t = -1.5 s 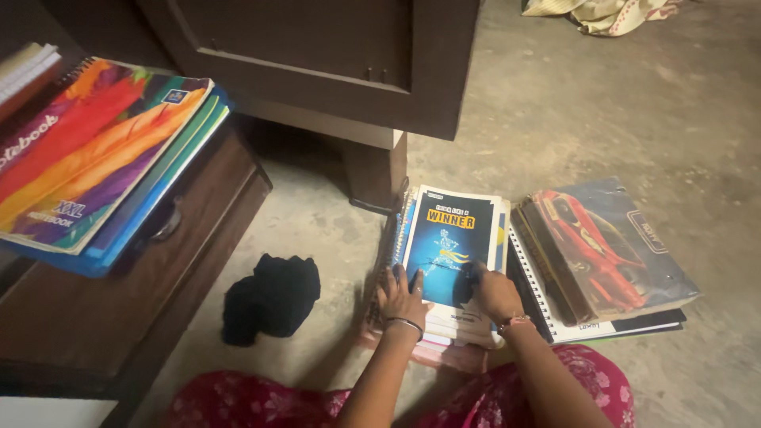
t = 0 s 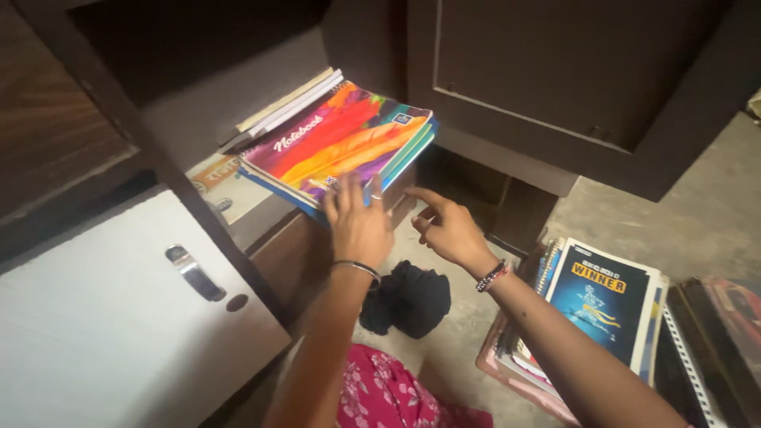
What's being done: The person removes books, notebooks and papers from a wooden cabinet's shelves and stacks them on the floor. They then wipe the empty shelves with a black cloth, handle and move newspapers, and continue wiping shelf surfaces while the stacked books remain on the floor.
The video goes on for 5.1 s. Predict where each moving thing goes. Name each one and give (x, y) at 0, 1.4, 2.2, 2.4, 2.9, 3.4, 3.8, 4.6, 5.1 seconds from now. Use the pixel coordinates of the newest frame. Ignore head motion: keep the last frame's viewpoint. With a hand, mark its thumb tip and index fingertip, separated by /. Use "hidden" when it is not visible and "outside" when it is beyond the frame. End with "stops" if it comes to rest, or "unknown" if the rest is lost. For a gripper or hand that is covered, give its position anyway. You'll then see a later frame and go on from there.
colorful feather-cover spiral notebook: (339, 143) (389, 174) (535, 269) (570, 283) (566, 299) (566, 295) (558, 269) stops
green landscape-cover notebook: hidden (321, 132) (321, 132) (321, 132) (321, 132) (321, 132) (321, 132) (331, 120) (341, 129)
left hand: (389, 214)/(374, 177) (347, 176)/(327, 171) (480, 271)/(464, 259) (517, 290)/(504, 259) (512, 326)/(512, 273) (507, 299)/(511, 251) (415, 210)/(413, 178) (317, 170)/(320, 159) (315, 179)/(297, 146)
right hand: (416, 222)/(408, 192) (431, 192)/(425, 176) (579, 291)/(570, 283) (609, 310)/(599, 297) (596, 336)/(600, 335) (553, 311)/(578, 283) (435, 234)/(441, 217) (376, 168)/(368, 178) (359, 136)/(348, 146)

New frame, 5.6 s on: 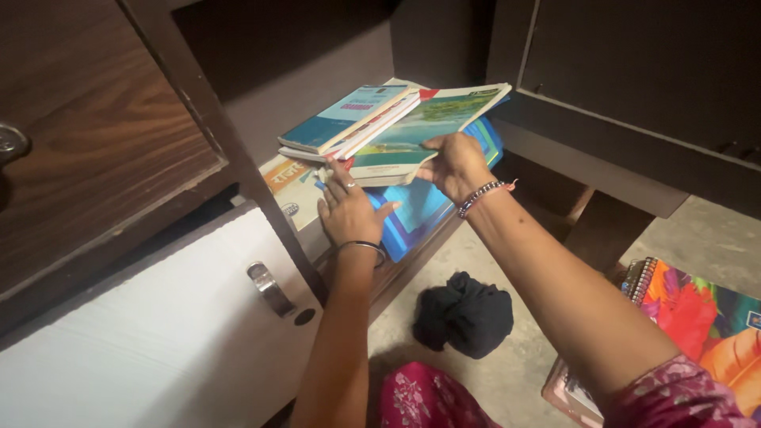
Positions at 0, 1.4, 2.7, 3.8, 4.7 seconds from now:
green landscape-cover notebook: (410, 133) (508, 195) (711, 374) outside outside
blue plastic folders: (422, 202) (422, 143) (394, 176) (394, 176) (422, 164)
left hand: (400, 205)/(326, 161) (398, 215)/(392, 205) (604, 344)/(592, 306) (481, 268)/(458, 271) (388, 204)/(376, 190)
right hand: (429, 139)/(423, 135) (558, 205)/(542, 195) (714, 411)/(738, 412) (542, 305)/(554, 288) (516, 175)/(480, 199)

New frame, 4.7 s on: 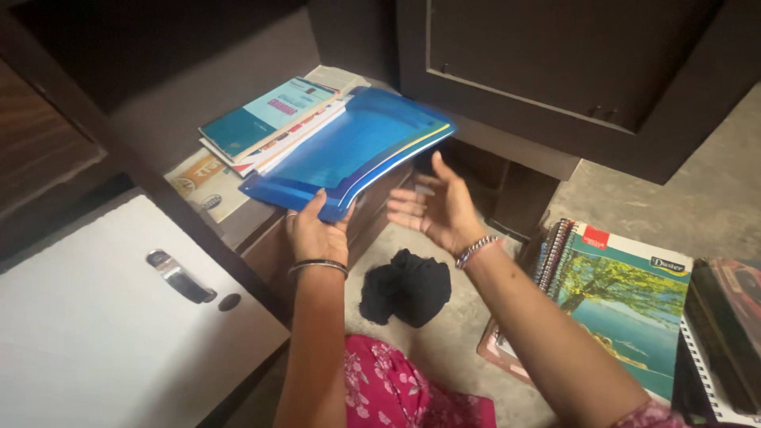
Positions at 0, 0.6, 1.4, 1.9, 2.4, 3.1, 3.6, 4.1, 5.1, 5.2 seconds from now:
blue plastic folders: (351, 149) (371, 153) (474, 226) (605, 284) (622, 296) (601, 309) (626, 285) stops
left hand: (321, 190)/(310, 177) (273, 208)/(299, 201) (389, 232)/(394, 236) (524, 278)/(530, 253) (553, 287)/(557, 255) (547, 304)/(522, 267) (513, 264)/(491, 237) (380, 202)/(367, 181) (297, 166)/(262, 142) (299, 164)/(265, 139)
right hand: (439, 153)/(415, 178) (415, 128)/(412, 125) (554, 191)/(534, 192) (686, 263)/(672, 267) (668, 315)/(677, 306) (643, 325)/(680, 304) (568, 265)/(583, 249) (453, 231)/(453, 220) (363, 144)/(360, 146) (361, 133)/(363, 134)

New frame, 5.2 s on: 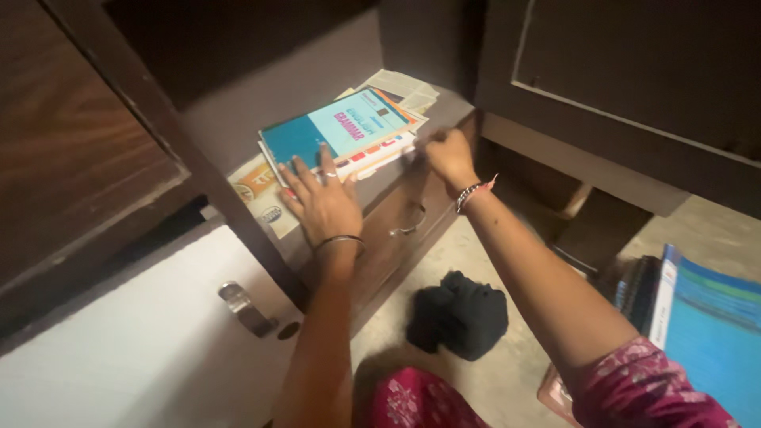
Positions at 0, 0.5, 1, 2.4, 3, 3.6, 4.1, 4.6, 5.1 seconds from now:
teal English Grammar book bundle: (335, 134) (331, 137) (329, 137) (546, 268) (711, 361) outside (671, 347) (697, 347) (730, 354)
left hand: (353, 174)/(321, 146) (359, 175)/(330, 145) (361, 176)/(335, 145) (450, 249)/(491, 249) (635, 362)/(634, 333) (726, 394)/(694, 346) (622, 362)/(594, 322) (647, 388)/(641, 341) (624, 347)/(620, 304)
right hand: (419, 144)/(420, 145) (412, 105)/(416, 103) (370, 121)/(370, 117) (612, 230)/(578, 215) (743, 364)/(714, 348) outside (670, 392)/(707, 370) (678, 388)/(683, 353) (638, 331)/(637, 313)

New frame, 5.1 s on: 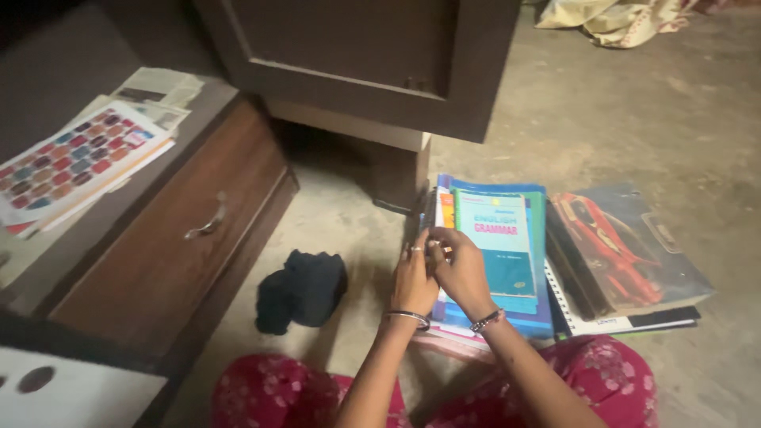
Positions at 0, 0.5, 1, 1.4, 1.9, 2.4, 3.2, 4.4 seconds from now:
white notebook with multicolored pattern: (74, 163) (74, 163) (74, 163) (103, 155) (111, 156) (177, 156) (346, 222) (492, 245)
left hand: (437, 262)/(425, 229) (333, 224)/(322, 194) (195, 196)/(155, 176) (156, 180)/(125, 161) (147, 179)/(148, 171) (234, 194)/(225, 195) (321, 222)/(311, 220) (470, 258)/(440, 231)
right hand: (434, 246)/(433, 232) (331, 209)/(332, 198) (257, 207)/(260, 197) (256, 216)/(259, 211) (248, 217)/(254, 219) (233, 158)/(219, 177) (391, 217)/(376, 203) (518, 270)/(534, 234)

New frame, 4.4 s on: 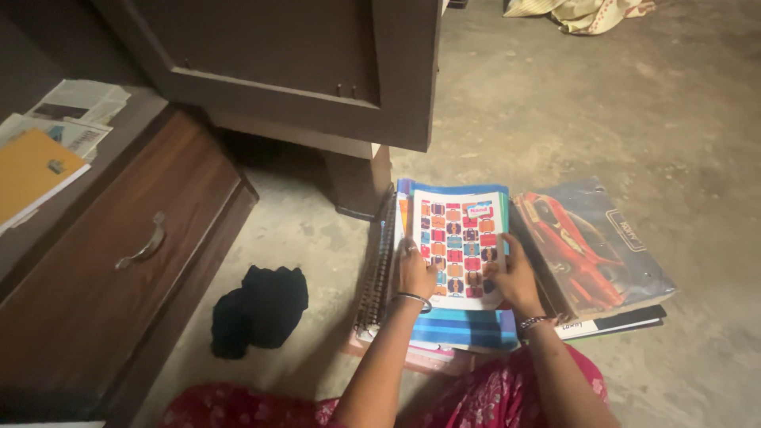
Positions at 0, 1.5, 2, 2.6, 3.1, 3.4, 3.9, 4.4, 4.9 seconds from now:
white notebook with multicolored pattern: (459, 250) (470, 238) (470, 238) (470, 238) (470, 238) (470, 238) (470, 238) (470, 238) hidden
orange notebook: (30, 176) (30, 176) (30, 176) (42, 176) (117, 190) (168, 199) (329, 228) (440, 253) (459, 244)
left hand: (439, 263)/(407, 236) (320, 257)/(307, 239) (116, 196)/(39, 180) (49, 204)/(60, 206) (152, 225)/(140, 206) (165, 219)/(146, 203) (294, 235)/(283, 234) (409, 256)/(395, 249) (453, 281)/(427, 239)
right hand: (489, 272)/(504, 234) (333, 253)/(330, 236) (214, 239)/(206, 220) (199, 246)/(192, 230) (155, 177)/(149, 189) (230, 199)/(219, 191) (358, 217)/(349, 210) (472, 261)/(474, 244) (493, 247)/(501, 239)

